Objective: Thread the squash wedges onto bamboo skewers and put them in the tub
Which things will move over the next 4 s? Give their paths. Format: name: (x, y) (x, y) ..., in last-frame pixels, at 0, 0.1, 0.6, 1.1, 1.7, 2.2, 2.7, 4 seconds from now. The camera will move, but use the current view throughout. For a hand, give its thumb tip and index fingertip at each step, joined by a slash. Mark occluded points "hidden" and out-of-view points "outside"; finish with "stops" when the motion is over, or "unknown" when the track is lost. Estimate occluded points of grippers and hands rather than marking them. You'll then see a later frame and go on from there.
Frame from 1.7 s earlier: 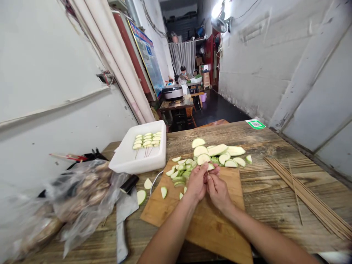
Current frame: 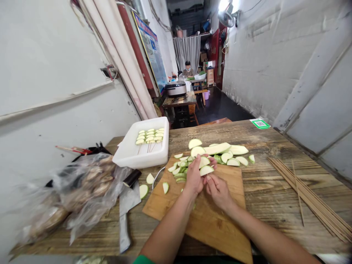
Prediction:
bamboo skewer loaded with squash wedges: (203, 162) (201, 163) (197, 167) (198, 167) (193, 169) (193, 170) (194, 167) (196, 157)
left hand: (198, 155)/(206, 155) (191, 152)/(201, 152) (191, 151)/(196, 151) (193, 151)/(197, 152) (174, 147)/(185, 146) (176, 149)/(186, 150) (177, 148)/(188, 146) (192, 149)/(191, 152)
right hand: (207, 177)/(205, 186) (206, 178)/(204, 187) (203, 182)/(203, 191) (204, 182)/(204, 191) (203, 184)/(203, 194) (202, 185)/(202, 195) (203, 182)/(203, 192) (207, 180)/(203, 182)

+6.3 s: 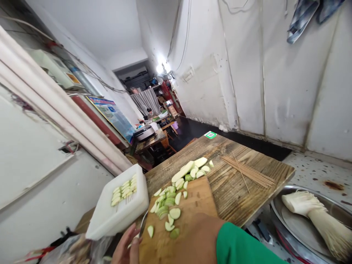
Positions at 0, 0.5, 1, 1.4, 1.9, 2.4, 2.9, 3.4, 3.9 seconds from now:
thin bamboo skewer: hidden hidden hidden hidden hidden (238, 165) (226, 159) (179, 185) (184, 193)
green-skinned squash wedge: hidden hidden hidden hidden hidden hidden (160, 207) (170, 189) (162, 185)

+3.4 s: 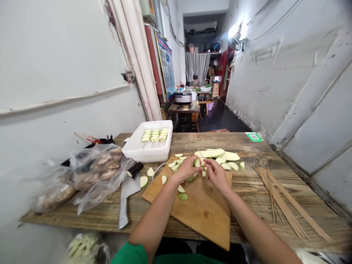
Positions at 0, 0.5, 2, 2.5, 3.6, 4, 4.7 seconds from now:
thin bamboo skewer: (208, 166) (208, 175) (201, 186) (201, 186) (200, 189) (201, 187) (201, 192)
green-skinned squash wedge: (196, 162) (190, 154) (185, 157) (184, 156) (189, 157) (188, 157) (194, 159)
left hand: (203, 169)/(201, 163) (193, 151)/(193, 150) (186, 152)/(188, 150) (185, 152)/(188, 151) (189, 152)/(192, 153) (188, 151)/(191, 153) (192, 155)/(195, 156)
right hand: (207, 165)/(203, 161) (204, 167)/(201, 167) (196, 178)/(192, 175) (195, 178)/(192, 176) (196, 179)/(191, 178) (197, 177)/(192, 176) (196, 178)/(195, 185)

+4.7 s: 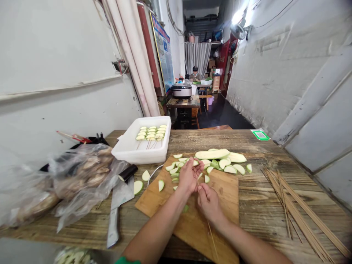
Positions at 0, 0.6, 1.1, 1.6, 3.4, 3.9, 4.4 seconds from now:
green-skinned squash wedge: (195, 163) (198, 164) (199, 165) (204, 168) hidden hidden hidden
left hand: (193, 158)/(197, 160) (196, 159)/(199, 162) (196, 160)/(201, 162) (202, 162)/(206, 165) unknown
right hand: (198, 186)/(197, 195) (200, 186)/(199, 195) (200, 186)/(200, 195) (203, 181)/(200, 188) unknown

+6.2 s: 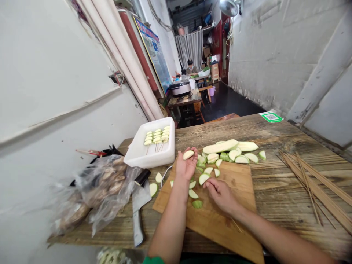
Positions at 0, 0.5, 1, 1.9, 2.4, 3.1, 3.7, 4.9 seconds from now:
pale half-moon squash wedge: (188, 155) (189, 154) (190, 154) (195, 156) (195, 157) (197, 157) stops
left hand: (181, 151)/(189, 149) (182, 151)/(190, 149) (182, 151)/(190, 148) (191, 152)/(196, 149) (192, 153)/(197, 151) (193, 152)/(199, 154) (191, 154)/(194, 155) (195, 155)/(197, 153)

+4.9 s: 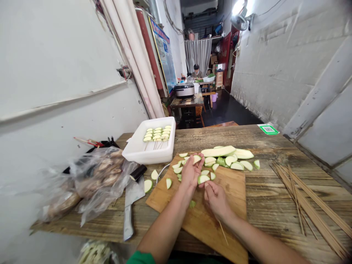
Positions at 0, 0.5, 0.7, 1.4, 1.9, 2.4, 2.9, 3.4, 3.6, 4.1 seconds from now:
left hand: (194, 156)/(196, 155) (195, 156)/(197, 155) (196, 156)/(199, 156) (196, 156)/(200, 156) (205, 160)/(204, 161) (196, 156)/(198, 156) (192, 154)/(195, 152) (194, 154)/(198, 153) stops

